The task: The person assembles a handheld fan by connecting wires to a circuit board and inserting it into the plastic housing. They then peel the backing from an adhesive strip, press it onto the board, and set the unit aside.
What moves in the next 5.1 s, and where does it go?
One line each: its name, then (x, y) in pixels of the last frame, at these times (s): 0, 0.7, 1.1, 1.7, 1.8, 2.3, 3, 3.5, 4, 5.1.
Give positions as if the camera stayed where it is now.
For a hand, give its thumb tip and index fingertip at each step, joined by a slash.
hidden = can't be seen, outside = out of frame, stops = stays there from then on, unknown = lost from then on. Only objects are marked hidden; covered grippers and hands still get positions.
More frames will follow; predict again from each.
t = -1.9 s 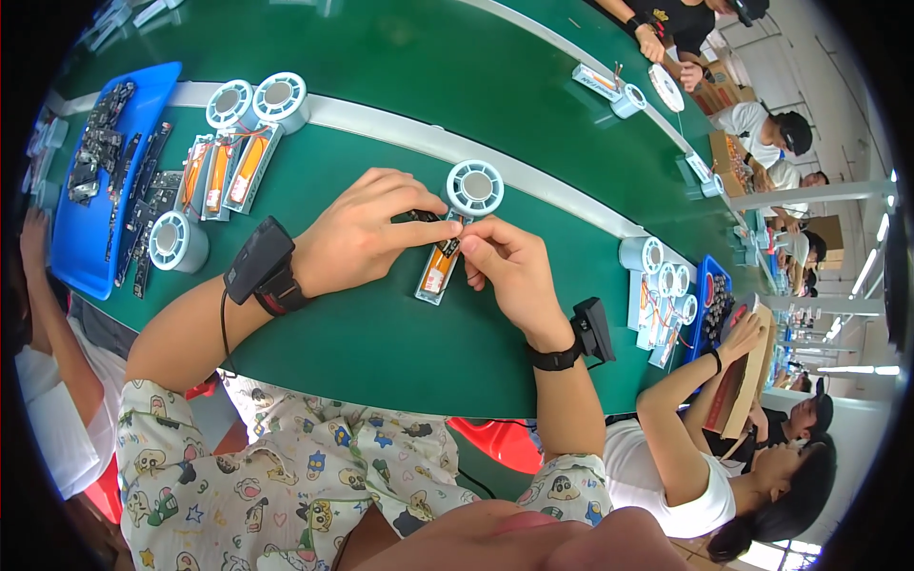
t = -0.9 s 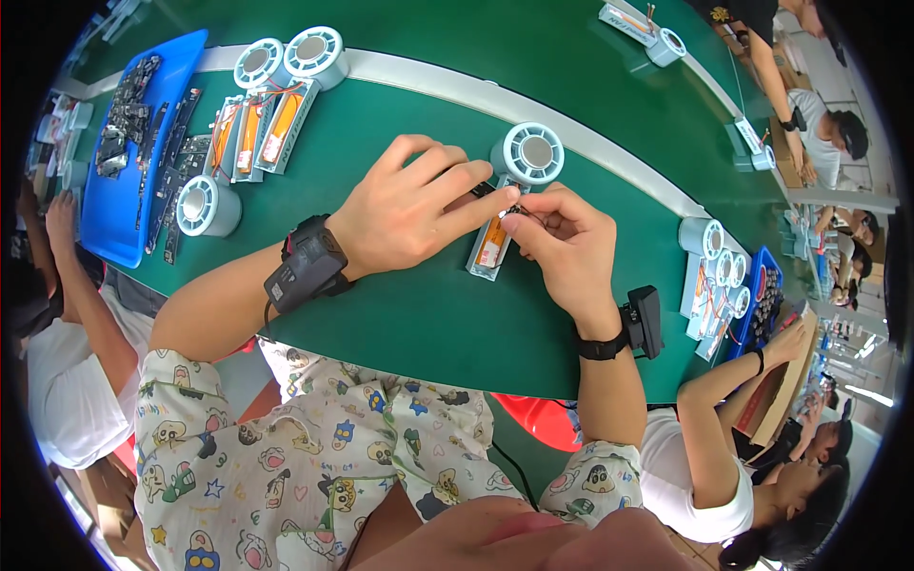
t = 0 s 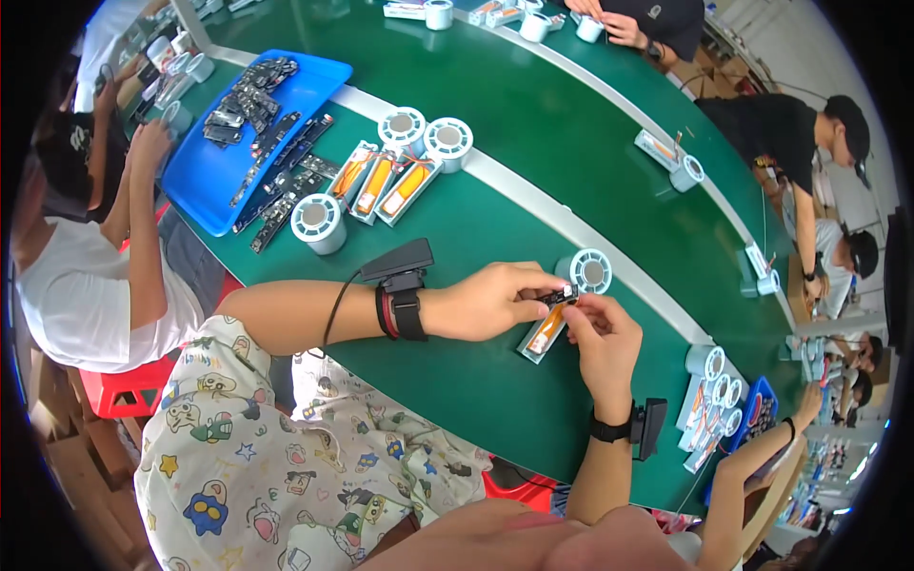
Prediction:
light blue handheld fan housing: (566, 303) (554, 303) (549, 301) (549, 312) (544, 313) (536, 315) (570, 305) (576, 307) (566, 313) (522, 79)
black circuit board: (554, 297) (545, 293) (540, 292) (533, 319) (536, 324) (536, 328) (551, 322) (561, 326) (556, 333) (556, 108)
left hand: (541, 310)/(564, 285) (549, 311)/(557, 291) (543, 309)/(550, 288) (554, 304)/(556, 291) (554, 306)/(556, 296) (556, 300)/(557, 293) (551, 303)/(553, 295) (562, 308)/(557, 294) (565, 299)/(557, 289) (580, 293)/(570, 287)
right hand: (570, 308)/(571, 303) (574, 309)/(574, 298) (579, 295)/(582, 294) (572, 319)/(577, 304) (574, 319)/(578, 303) (582, 306)/(590, 296) (567, 320)/(573, 301) (572, 305)/(575, 299) (572, 308)/(580, 303) (580, 130)/(602, 142)

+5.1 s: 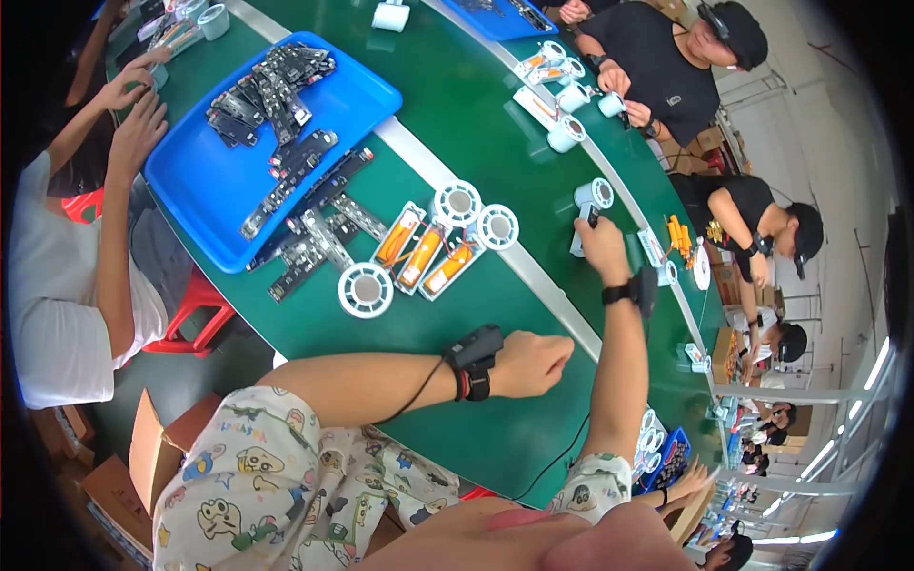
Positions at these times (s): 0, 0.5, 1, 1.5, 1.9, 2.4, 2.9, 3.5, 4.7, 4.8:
light blue handheld fan housing: (590, 214) (577, 158) (577, 158) (577, 158) (577, 158) (577, 158) (577, 158) (577, 158) hidden hidden
black circuit board: (590, 223) (574, 201) (553, 176) (553, 176) (553, 176) (553, 176) (553, 176) (553, 176) hidden hidden
light blue handheld fan housing: (551, 121) (521, 97) (631, 186) (620, 224) (503, 282) (493, 278) stops
light blue handheld fan housing: (658, 260) (658, 260) (658, 260) (629, 248) (512, 318) (554, 320) (550, 333) hidden (540, 353) (536, 354)
black circuit board: hidden hidden (346, 174) (346, 174) (346, 174) (346, 174) (346, 174) (369, 172) (529, 329) (525, 339)
left hand: (560, 367)/(554, 363) (551, 371)/(552, 365) (557, 368)/(555, 366) (557, 370)/(555, 368) (552, 401)/(566, 394) (544, 420)/(558, 414) (556, 406)/(566, 394) (572, 347)/(597, 338) (530, 339)/(543, 323) (529, 348)/(542, 331)
right hand: (581, 215)/(593, 226) (512, 107)/(532, 97) (628, 198)/(641, 196) (615, 237)/(628, 225) (511, 320)/(509, 312) (536, 344)/(526, 329) (397, 185)/(404, 169) (391, 168)/(404, 163) (547, 370)/(557, 360) (534, 368)/(543, 358)

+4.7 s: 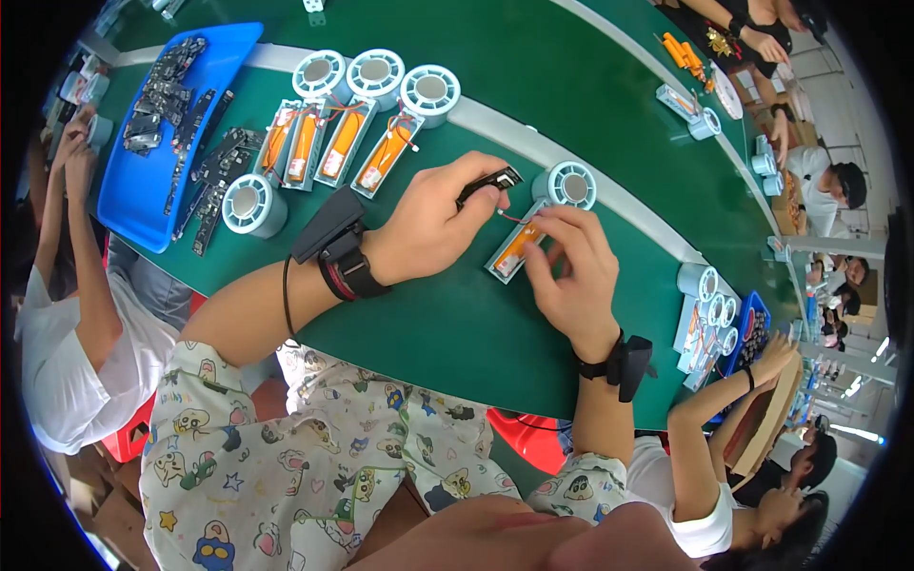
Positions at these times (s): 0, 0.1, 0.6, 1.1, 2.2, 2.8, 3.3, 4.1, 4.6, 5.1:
black circuit board: (488, 184) (493, 200) (515, 213) (520, 215) (515, 234) (508, 228) (505, 220) (507, 228) (509, 228) (516, 228)
left hand: (495, 197)/(508, 172) (501, 210)/(515, 185) (517, 224)/(529, 208) (518, 218)/(537, 207) (522, 234)/(530, 240) (520, 216)/(527, 223) (513, 233)/(538, 209) (510, 241)/(540, 217) (511, 239)/(539, 216) (507, 247)/(536, 220)
right hand: (538, 235)/(545, 217) (523, 238)/(528, 220) (535, 226)/(537, 213) (529, 227)/(535, 217) (524, 244)/(531, 231) (520, 251)/(526, 242) (540, 233)/(547, 225) (540, 238)/(543, 230) (537, 239)/(536, 230) (531, 247)/(530, 237)

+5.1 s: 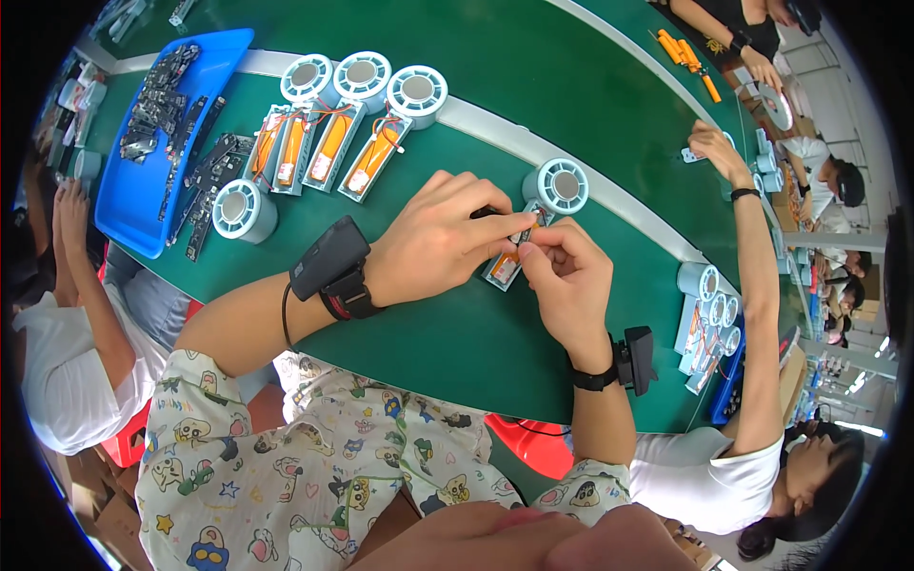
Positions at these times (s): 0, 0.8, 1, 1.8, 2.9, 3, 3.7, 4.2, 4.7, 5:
black circuit board: (508, 228) (500, 212) (492, 204) (516, 201) (499, 206) (506, 211) (503, 212) stops
left hand: (499, 247)/(528, 220) (508, 225)/(531, 199) (502, 218)/(523, 199) (537, 218)/(544, 213) (503, 215)/(528, 202) (510, 223)/(533, 208) (506, 223)/(527, 202) (505, 220)/(518, 212) (511, 227)/(519, 227) (516, 225)/(531, 202)
right hand: (525, 247)/(524, 237) (538, 219)/(543, 210) (530, 211)/(535, 204) (556, 213)/(558, 204) (528, 219)/(533, 211) (533, 221)/(539, 213) (528, 223)/(535, 219) (526, 221)/(530, 214) (526, 229)/(524, 209) (537, 230)/(538, 211)

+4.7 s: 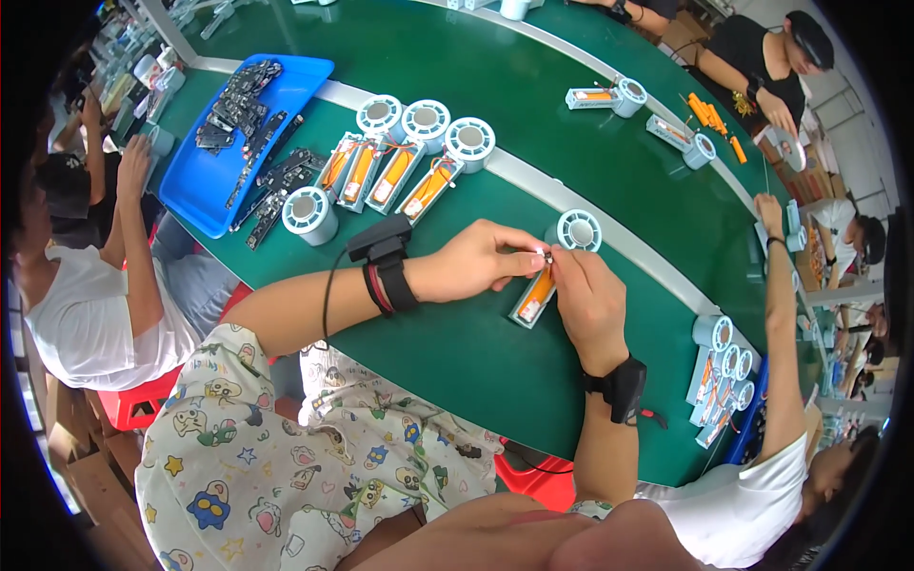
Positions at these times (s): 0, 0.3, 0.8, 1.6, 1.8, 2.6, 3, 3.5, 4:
light blue handheld fan housing: (553, 267) (530, 265) (530, 273) (544, 264) (547, 264) (559, 267) (558, 266) (471, 163) (327, 67)
black circuit board: (534, 254) (525, 254) (535, 262) (532, 258) (534, 261) (547, 293) (554, 295) (518, 196) (441, 84)
left hand: (541, 266)/(549, 269) (545, 265)/(561, 248) (558, 273)/(571, 258) (554, 268)/(554, 261) (553, 268)/(553, 263) (552, 272)/(554, 258) (562, 286)/(556, 264) (571, 290)/(565, 284) (577, 336)/(590, 325)
right hand: (554, 270)/(554, 251) (563, 272)/(566, 255) (566, 267)/(574, 258) (562, 273)/(566, 264) (568, 268)/(572, 259) (574, 277)/(578, 272) (576, 274)/(573, 271) (594, 235)/(606, 233) (488, 86)/(497, 78)

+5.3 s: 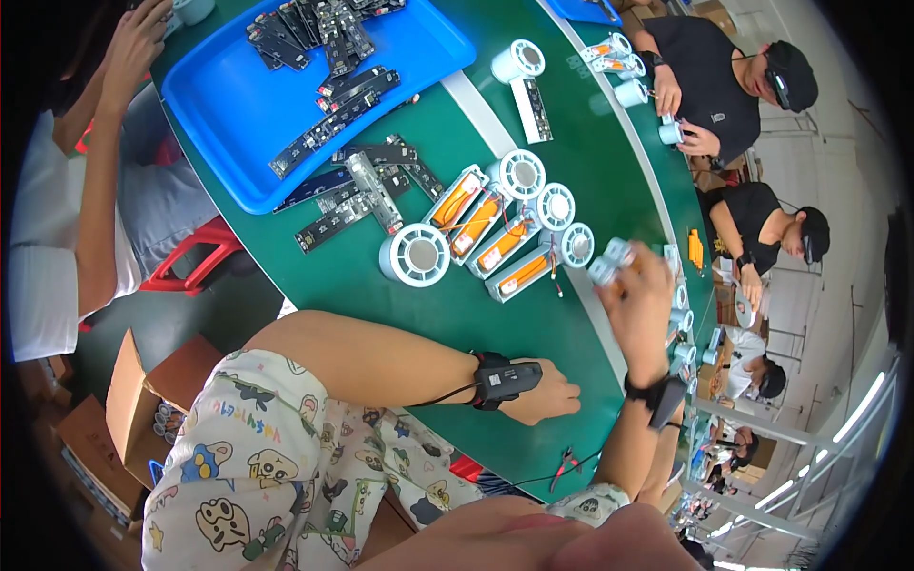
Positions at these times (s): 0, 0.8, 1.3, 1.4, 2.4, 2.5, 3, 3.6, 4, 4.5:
light blue handheld fan housing: (608, 263) (564, 304) stops
light blue handheld fan housing: (623, 263) (548, 325) (548, 325) (548, 325) (560, 342) (545, 357) (547, 363) stops
black circuit board: hidden (392, 151) (618, 248) (662, 325) (566, 340) (559, 335) (557, 339) (549, 353) (547, 351) (552, 360)
left hand: (546, 408)/(559, 406) (547, 398)/(558, 395) (554, 404)/(566, 392) (568, 404)/(582, 388) (571, 354)/(573, 336) (568, 349)/(568, 332) (565, 352)/(561, 337) (545, 370)/(566, 351) (549, 363)/(565, 348) (558, 369)/(562, 361)
right hand: (606, 294)/(615, 271) (403, 149)/(398, 129) (621, 276)/(631, 267) (635, 340)/(648, 336) (576, 353)/(605, 339) (568, 366)/(594, 356) (540, 380)/(550, 375) (553, 375)/(558, 370) (570, 376)/(572, 366) (559, 371)/(571, 369)

